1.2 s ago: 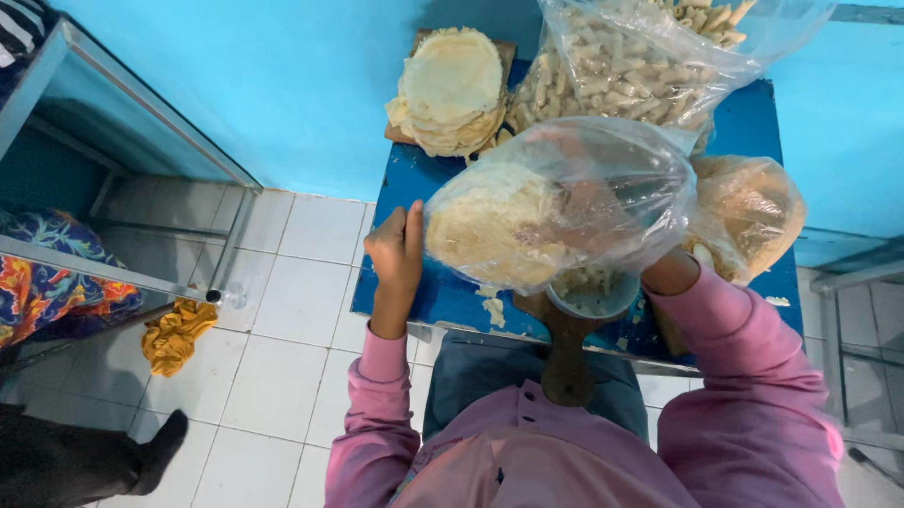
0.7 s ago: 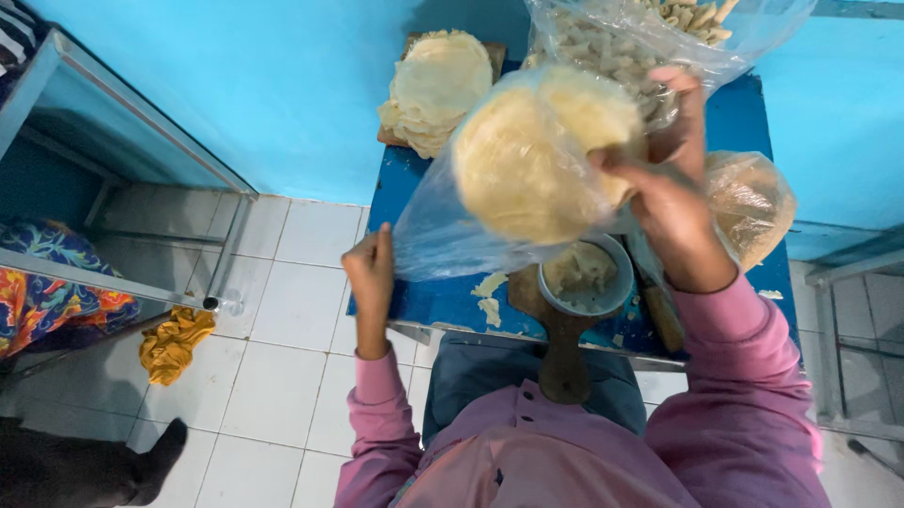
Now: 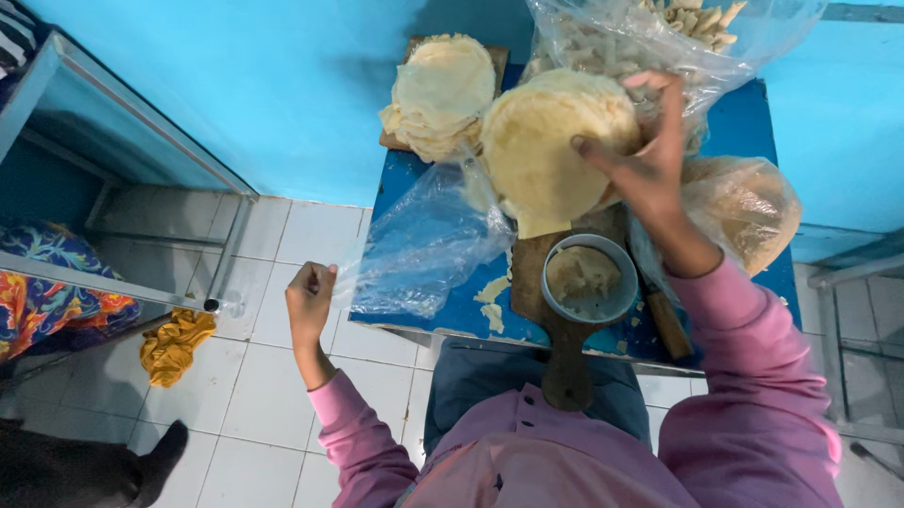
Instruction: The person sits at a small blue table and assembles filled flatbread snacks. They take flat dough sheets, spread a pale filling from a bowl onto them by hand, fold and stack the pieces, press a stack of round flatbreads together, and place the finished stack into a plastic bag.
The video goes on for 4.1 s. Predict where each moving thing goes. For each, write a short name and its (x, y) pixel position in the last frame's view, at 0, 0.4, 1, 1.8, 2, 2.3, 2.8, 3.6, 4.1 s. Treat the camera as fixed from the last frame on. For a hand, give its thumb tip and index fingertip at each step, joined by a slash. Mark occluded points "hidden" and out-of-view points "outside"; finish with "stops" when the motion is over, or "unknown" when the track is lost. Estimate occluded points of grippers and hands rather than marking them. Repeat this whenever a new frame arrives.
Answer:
stack of round yellowish flatbreads: (557, 148) (547, 177) stops
small clear plastic bag: (425, 243) (410, 240) (406, 244) (446, 271) (464, 259) (427, 258) (445, 248) (458, 266) (441, 253)
left hand: (334, 258)/(327, 275) (308, 246)/(297, 246) (334, 256)/(307, 250) (393, 300)/(396, 280) (409, 313)/(406, 283) (358, 275)/(360, 257) (382, 263)/(385, 265) (436, 272)/(385, 218) (413, 272)/(380, 219)
right hand: (576, 143)/(630, 91) (573, 165)/(616, 128) (455, 234)/(440, 181) (499, 236)/(501, 183) (525, 219)/(504, 178) (489, 281)/(461, 227) (480, 233)/(456, 179) (452, 234)/(436, 164) (463, 215)/(425, 162)

